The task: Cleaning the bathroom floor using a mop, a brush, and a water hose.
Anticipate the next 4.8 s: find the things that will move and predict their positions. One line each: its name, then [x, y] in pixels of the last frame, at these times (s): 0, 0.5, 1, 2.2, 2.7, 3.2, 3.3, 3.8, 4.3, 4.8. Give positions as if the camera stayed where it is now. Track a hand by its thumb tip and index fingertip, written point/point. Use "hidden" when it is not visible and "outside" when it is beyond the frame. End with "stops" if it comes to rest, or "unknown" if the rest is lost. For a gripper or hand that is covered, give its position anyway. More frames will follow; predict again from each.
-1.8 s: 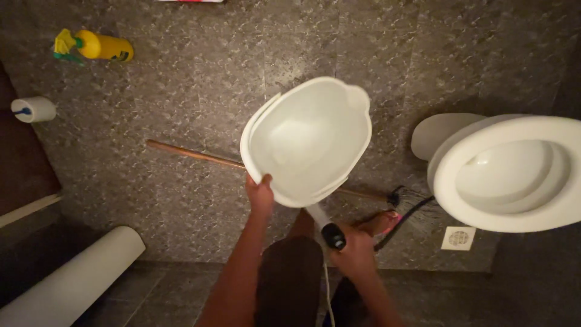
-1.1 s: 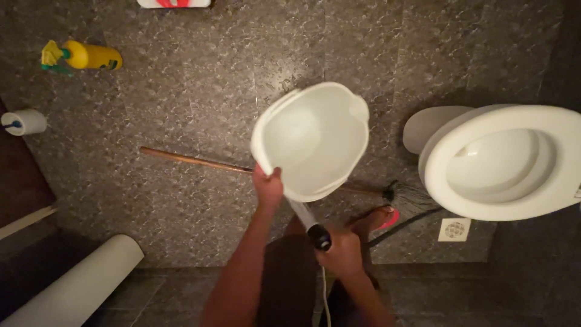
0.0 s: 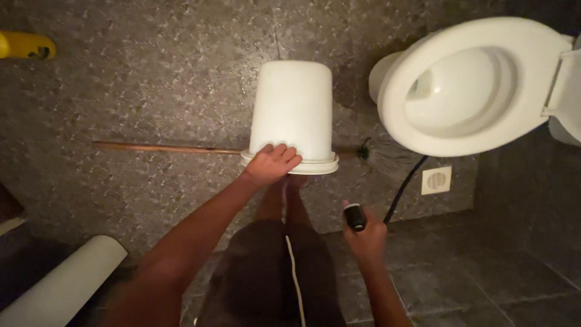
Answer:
white plastic bucket: [292, 115] [312, 106] [309, 113] [294, 114] [288, 109] [269, 113] [260, 114] [208, 107] [194, 86] [224, 102]
black hose spray nozzle: [355, 217] [345, 228] [309, 218] [322, 196] [330, 185] [350, 178] [341, 182] [333, 199] [353, 217] [361, 224]
left hand: [289, 164]/[293, 158] [298, 158]/[303, 153] [301, 153]/[308, 144] [280, 125]/[279, 108] [239, 131]/[237, 108] [237, 137]/[230, 121] [231, 140]/[224, 123] [231, 138]/[224, 125] [219, 150]/[215, 137] [232, 157]/[230, 153]
right hand: [345, 212]/[357, 217] [342, 229]/[351, 228] [307, 224]/[318, 215] [309, 192]/[319, 192] [309, 180]/[314, 181] [336, 178]/[344, 188] [334, 175]/[344, 186] [323, 201]/[337, 195] [345, 217]/[359, 211] [352, 219]/[361, 222]

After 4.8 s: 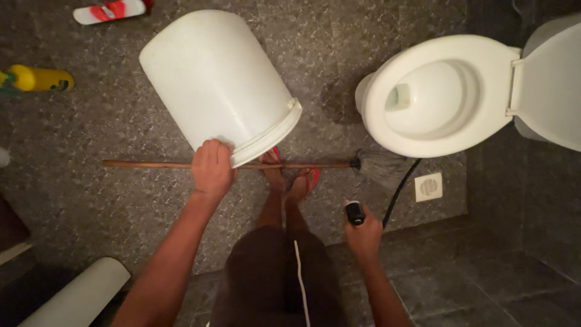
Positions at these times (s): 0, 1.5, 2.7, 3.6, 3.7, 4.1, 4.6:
white plastic bucket: [221, 87] [250, 53] outside stops
black hose spray nozzle: [355, 213] [331, 185] [295, 108] [313, 131] [318, 145] [335, 158] [334, 176]
red-bristled floor brush with wooden handle: [112, 11] [112, 11] [129, 40] [254, 31] [275, 39] [334, 91] [358, 116]
left hand: [231, 154]/[229, 150] [233, 97]/[219, 90] [153, 53]/[136, 28] [257, 28]/[240, 8] [276, 35]/[261, 13] [333, 79]/[318, 61] [343, 127]/[338, 105]
right hand: [346, 209]/[355, 213] [319, 174]/[326, 185] [285, 101]/[292, 103] [303, 125]/[309, 129] [307, 140]/[315, 143] [329, 153]/[335, 156] [331, 178]/[338, 177]

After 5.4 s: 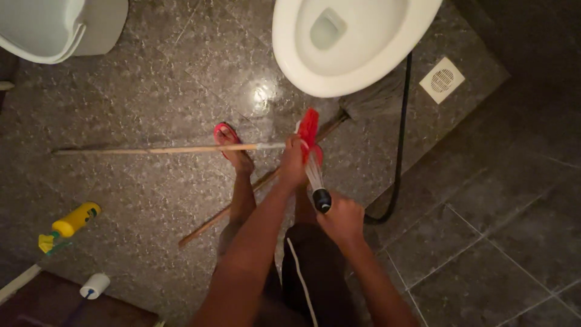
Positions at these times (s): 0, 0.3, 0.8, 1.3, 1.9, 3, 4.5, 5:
black hose spray nozzle: [322, 201] [321, 204] [331, 203] [314, 212] [321, 203] [332, 193] [321, 212] [336, 210]
red-bristled floor brush with wooden handle: [307, 134] [312, 154] [309, 149] [311, 149] [311, 154] [303, 161] [316, 157] [318, 163]
left hand: [308, 149]/[302, 143] [313, 163]/[304, 141] [307, 170]/[302, 151] [306, 168]/[302, 150] [313, 165]/[307, 145] [304, 175]/[295, 155] [316, 171]/[311, 160] [321, 177]/[318, 155]
right hand: [322, 206]/[328, 202] [324, 211]/[329, 204] [330, 211]/[337, 205] [313, 225]/[321, 211] [321, 213]/[328, 204] [334, 200]/[338, 194] [322, 222]/[325, 209] [335, 218]/[340, 209]

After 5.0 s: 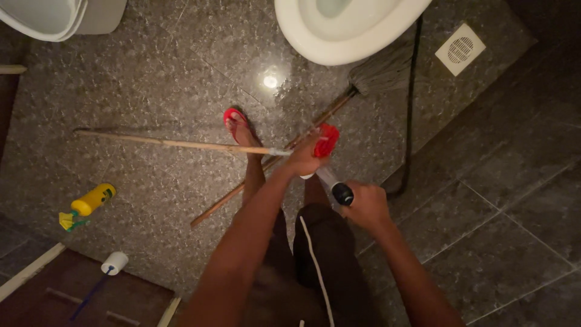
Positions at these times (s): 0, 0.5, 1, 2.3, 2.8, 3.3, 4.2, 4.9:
black hose spray nozzle: [342, 193] [348, 183] [340, 193] [340, 193] [334, 182] [331, 169] [347, 173] [344, 183]
red-bristled floor brush with wooden handle: [324, 145] [325, 146] [327, 138] [317, 123] [302, 109] [277, 126] [295, 156] [325, 137]
left hand: [328, 161]/[325, 138] [328, 164]/[322, 133] [323, 162]/[323, 125] [321, 140]/[310, 118] [303, 128]/[292, 114] [268, 147]/[261, 136] [295, 183]/[280, 164] [328, 123]/[314, 122]
right hand: [341, 202]/[347, 192] [348, 194]/[354, 182] [340, 200]/[346, 192] [334, 198]/[339, 187] [327, 186]/[335, 180] [321, 170]/[332, 168] [334, 176]/[345, 176] [334, 187]/[342, 185]

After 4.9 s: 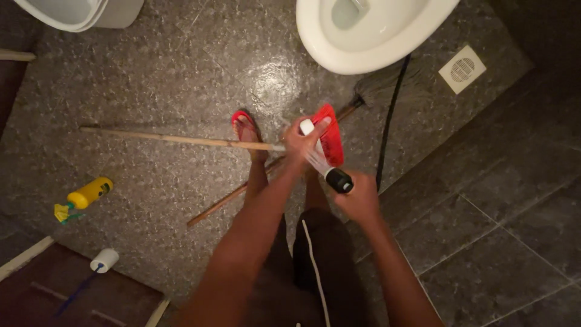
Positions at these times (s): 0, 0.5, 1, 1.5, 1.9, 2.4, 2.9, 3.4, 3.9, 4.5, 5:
black hose spray nozzle: [340, 181] [344, 176] [355, 187] [346, 162] [341, 170] [334, 163] [335, 131] [334, 162] [312, 167] [270, 144] [264, 147]
red-bristled floor brush with wooden handle: [323, 136] [333, 135] [308, 136] [305, 131] [304, 127] [304, 123] [303, 127] [287, 100] [274, 144] [155, 81] [38, 23]
left hand: [326, 122]/[312, 121] [332, 130]/[319, 120] [319, 98]/[311, 99] [316, 84]/[314, 89] [316, 79]/[313, 82] [313, 73]/[313, 78] [310, 90]/[312, 93] [289, 88]/[279, 65] [272, 144]/[271, 136] [152, 103]/[149, 97] [30, 63]/[26, 72]
right hand: [330, 184]/[337, 183] [337, 178]/[342, 172] [347, 189]/[353, 185] [343, 169]/[349, 164] [344, 180]/[345, 173] [335, 171]/[338, 165] [324, 138]/[334, 130] [322, 161]/[332, 160] [305, 168]/[314, 166] [261, 150]/[267, 136] [258, 154]/[265, 140]

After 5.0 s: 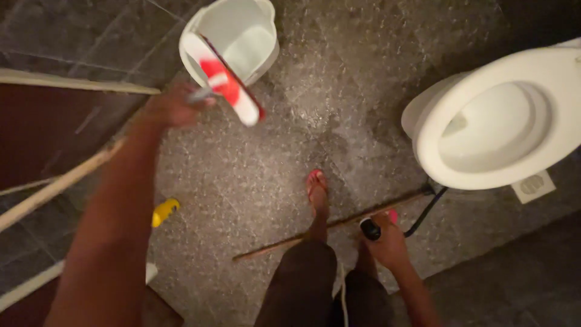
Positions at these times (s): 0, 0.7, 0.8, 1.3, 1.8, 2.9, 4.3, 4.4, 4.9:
black hose spray nozzle: [369, 229] [361, 219] [364, 221] [371, 221] [368, 224] [373, 230] outside outside outside
red-bristled floor brush with wooden handle: [221, 79] [242, 148] [252, 144] [256, 169] [231, 86] [255, 32] [286, 51] stops
left hand: [207, 110]/[195, 110] [196, 194]/[190, 200] [201, 198]/[192, 206] [214, 222]/[203, 230] [184, 147]/[177, 163] [171, 51]/[165, 37] outside/[492, 311] outside/[487, 322] outside
right hand: [363, 234]/[371, 222] [355, 221]/[361, 212] [355, 221]/[360, 213] [365, 221]/[371, 219] [364, 225]/[367, 217] [370, 231]/[373, 227] outside outside/[549, 326] outside

